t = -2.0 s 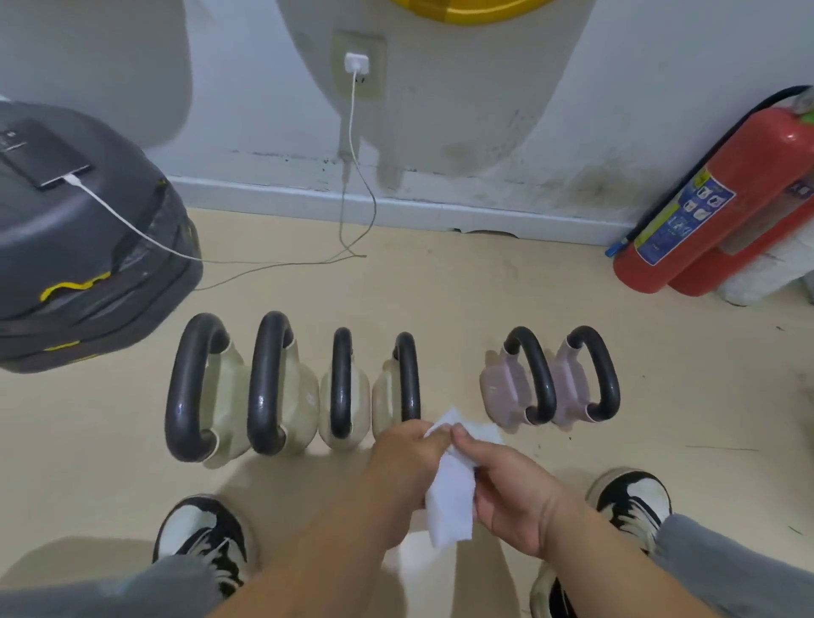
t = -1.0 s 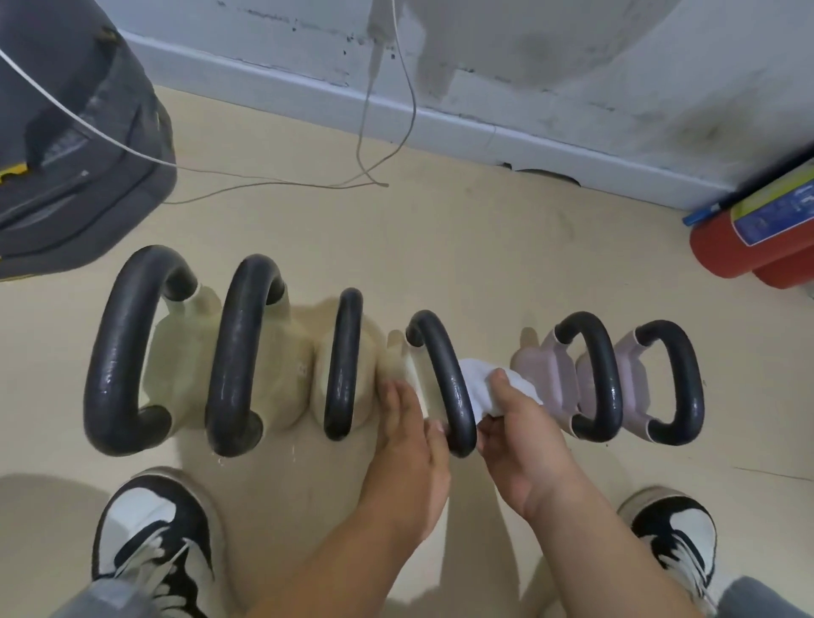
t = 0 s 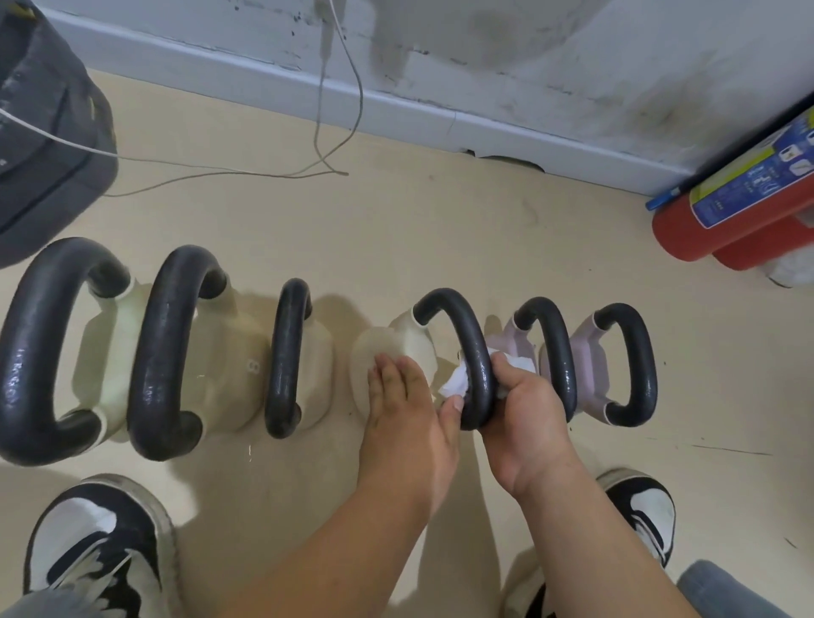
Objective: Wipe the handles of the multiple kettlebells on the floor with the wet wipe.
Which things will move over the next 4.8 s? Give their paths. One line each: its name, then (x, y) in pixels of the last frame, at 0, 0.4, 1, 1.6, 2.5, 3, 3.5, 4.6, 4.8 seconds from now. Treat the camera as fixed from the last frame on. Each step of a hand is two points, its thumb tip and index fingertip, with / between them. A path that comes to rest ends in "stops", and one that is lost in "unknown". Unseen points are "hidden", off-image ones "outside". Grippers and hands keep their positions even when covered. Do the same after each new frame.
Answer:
white wet wipe: (490, 372) (489, 375) (514, 308) (458, 351) (446, 374) (441, 376) (444, 346) (435, 352) (435, 354)
small cream kettlebell with black handle: (426, 363) (434, 362) (454, 372) (435, 369) (463, 380) (425, 383) stops
left hand: (448, 391)/(398, 353) (418, 382)/(407, 354) (452, 370)/(390, 320) (433, 369)/(367, 328) (445, 363)/(450, 365) (404, 451)/(435, 471) (410, 447)/(422, 432) (407, 408)/(414, 405) (409, 405)/(410, 411)
right hand: (491, 361)/(462, 366) (491, 363)/(473, 353) (504, 309)/(483, 317) (480, 327)/(463, 333) (469, 338)/(462, 352) (441, 424)/(457, 357) (469, 372)/(454, 336) (443, 389)/(439, 349) (440, 384)/(438, 350)

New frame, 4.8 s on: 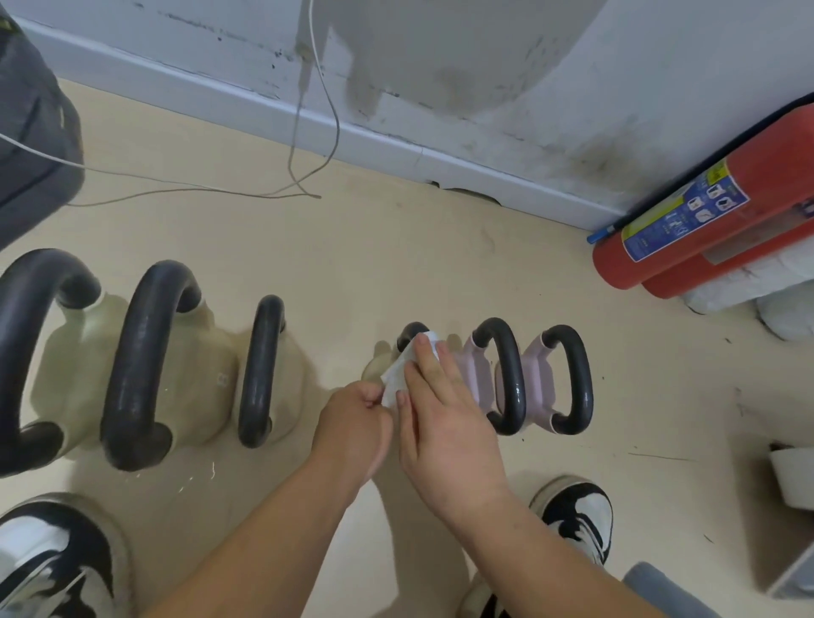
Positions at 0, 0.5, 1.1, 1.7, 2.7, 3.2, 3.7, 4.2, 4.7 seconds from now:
white wet wipe: (402, 367) (398, 340) (388, 328) (434, 396) (405, 350) (453, 453) (467, 395) (474, 433) (366, 455)
left hand: (377, 415)/(378, 420) (373, 384)/(387, 357) (368, 384)/(382, 362) (375, 410)/(389, 396) (376, 395)/(391, 379) (367, 455)/(386, 434) (387, 437)/(400, 418) (363, 462)/(376, 448) (367, 422)/(367, 421)
right hand: (406, 394)/(405, 364) (421, 358)/(417, 318) (412, 340)/(397, 334) (427, 429)/(440, 386) (406, 377)/(398, 348) (452, 472)/(464, 432) (465, 404)/(431, 404) (513, 417)/(477, 430) (452, 349)/(411, 411)

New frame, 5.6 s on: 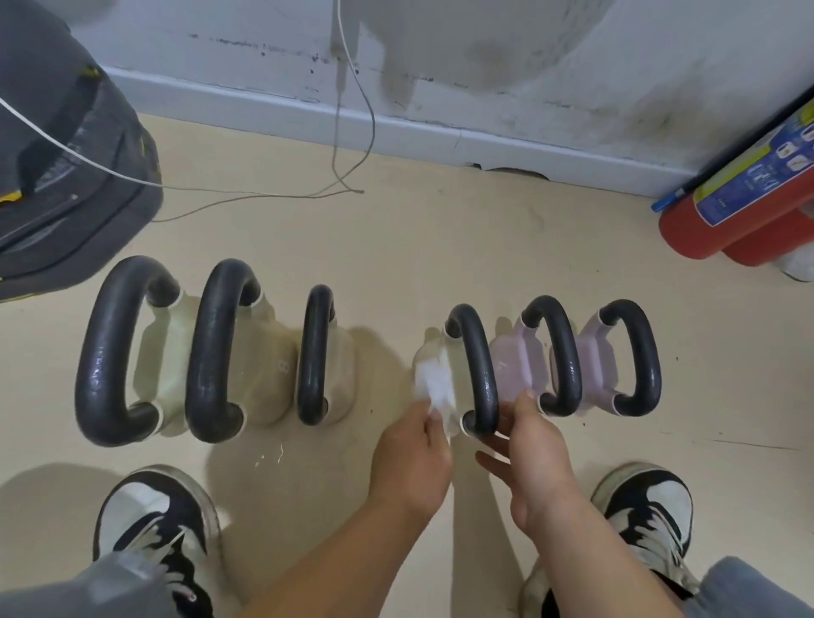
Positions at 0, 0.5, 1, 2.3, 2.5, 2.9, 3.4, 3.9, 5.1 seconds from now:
white wet wipe: (436, 384) (497, 388) (483, 286) (512, 399) (473, 410) (576, 481) (582, 394) (570, 411) (465, 504)
left hand: (433, 407)/(440, 437) (486, 377)/(491, 385) (497, 321)/(497, 340) (490, 422)/(499, 397) (524, 489)/(531, 467) (566, 449)/(574, 435) (538, 455)/(554, 430) (548, 486)/(562, 484) (467, 521)/(460, 497)
right hand: (525, 393)/(480, 404) (525, 398)/(490, 397) (525, 404)/(503, 409) (545, 414)/(510, 421) (543, 427)/(510, 438) (562, 469)/(527, 463) (578, 393)/(577, 391) (575, 401)/(576, 417) (461, 479)/(442, 492)

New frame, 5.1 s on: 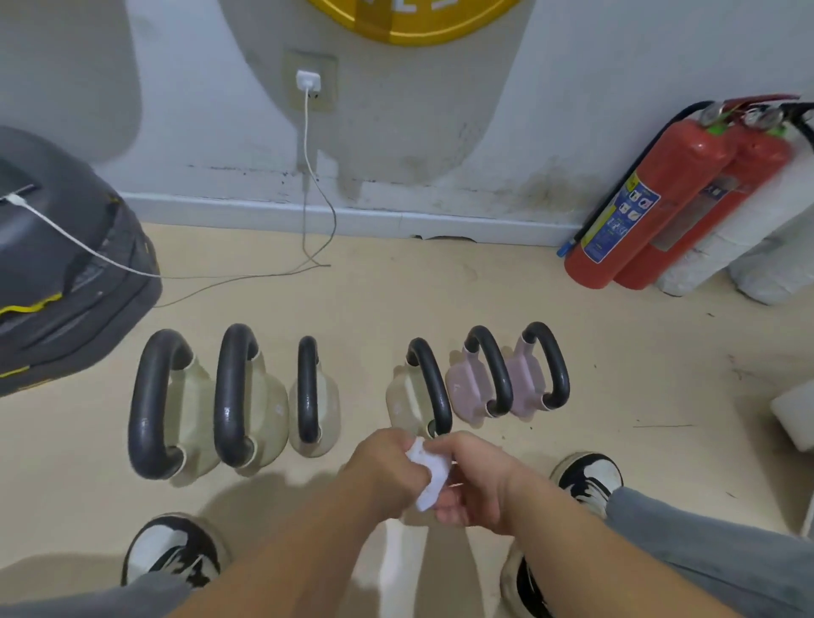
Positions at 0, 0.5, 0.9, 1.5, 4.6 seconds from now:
white wet wipe: (430, 471) (299, 456) (271, 408) (284, 373) (315, 333)
left hand: (430, 474)/(426, 466) (301, 440)/(288, 447) (259, 394)/(269, 393) (297, 378)/(304, 369) (309, 338)/(307, 330)
right hand: (426, 456)/(415, 471) (337, 408)/(333, 429) (334, 391)/(334, 404) (334, 412)/(332, 403) (326, 407)/(334, 401)

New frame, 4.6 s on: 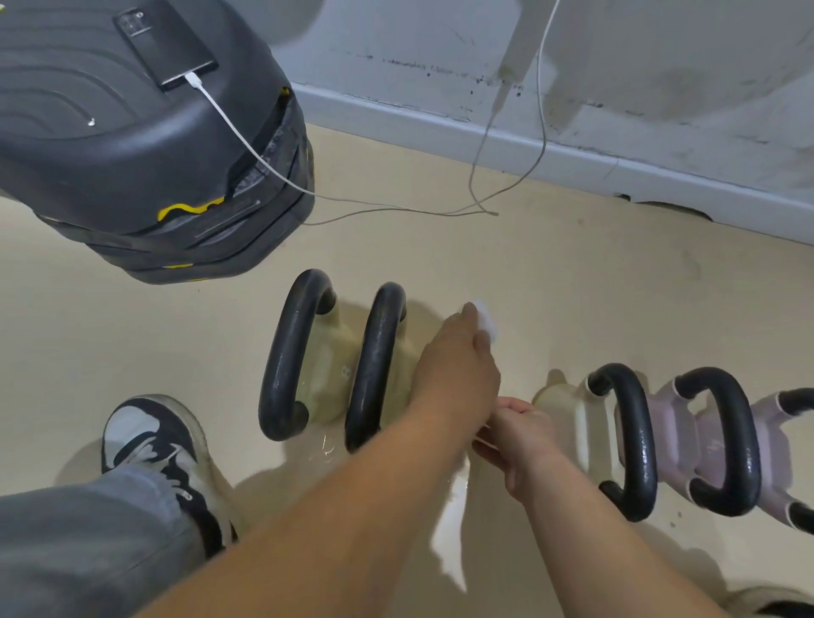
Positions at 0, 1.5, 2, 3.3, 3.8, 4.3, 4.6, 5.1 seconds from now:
white wet wipe: (483, 321) (492, 470) (450, 391) (539, 368) (502, 309) (479, 341) (478, 343) (509, 411)
small cream kettlebell with black handle: (456, 374) (456, 374) (453, 377) (487, 388) (489, 389) (486, 391) stops
left hand: (476, 328)/(470, 311) (441, 483)/(447, 484) (442, 453)/(438, 450) (454, 453)/(475, 450) (455, 416)/(464, 401) (444, 426)/(462, 399) (442, 426)/(462, 393) (445, 457)/(467, 450)
right hand: (466, 408)/(480, 409) (515, 426)/(507, 432) (467, 360)/(450, 366) (540, 349)/(525, 353) (532, 321)/(499, 339) (497, 322)/(490, 341) (502, 325)/(506, 360) (463, 497)/(459, 435)

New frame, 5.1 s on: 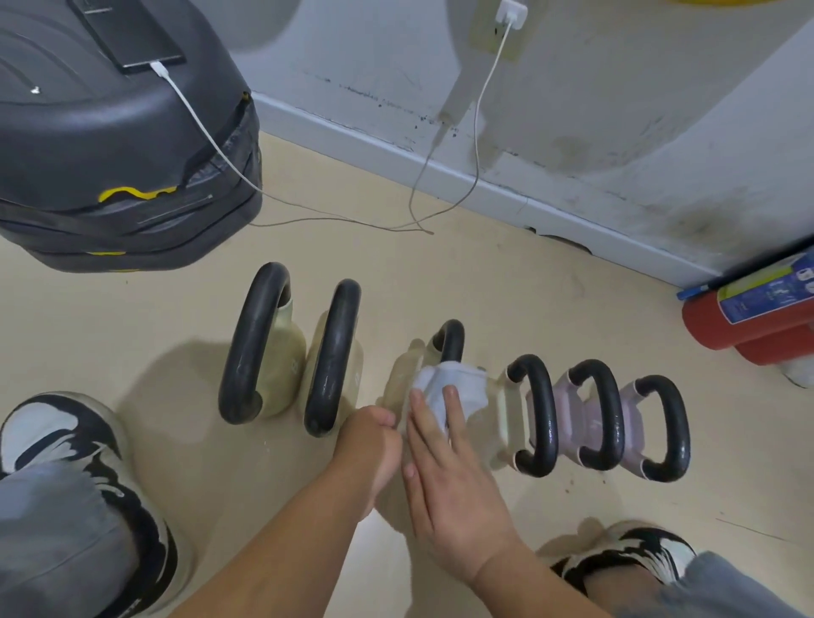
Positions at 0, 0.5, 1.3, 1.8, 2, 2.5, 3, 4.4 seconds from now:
white wet wipe: (450, 389) (447, 341) (428, 398) (443, 486) (423, 479) (432, 339) (451, 431) (425, 408)
left hand: (394, 433)/(412, 428) (398, 411)/(416, 402) (393, 429)/(406, 408) (436, 431)/(443, 461) (431, 447)/(428, 449) (415, 357)/(429, 344) (429, 468)/(417, 399) (425, 404)/(449, 399)
right hand: (412, 463)/(408, 411) (453, 348)/(438, 351) (458, 393)/(435, 398) (460, 459)/(438, 460) (448, 443)/(431, 452) (466, 416)/(450, 418) stops

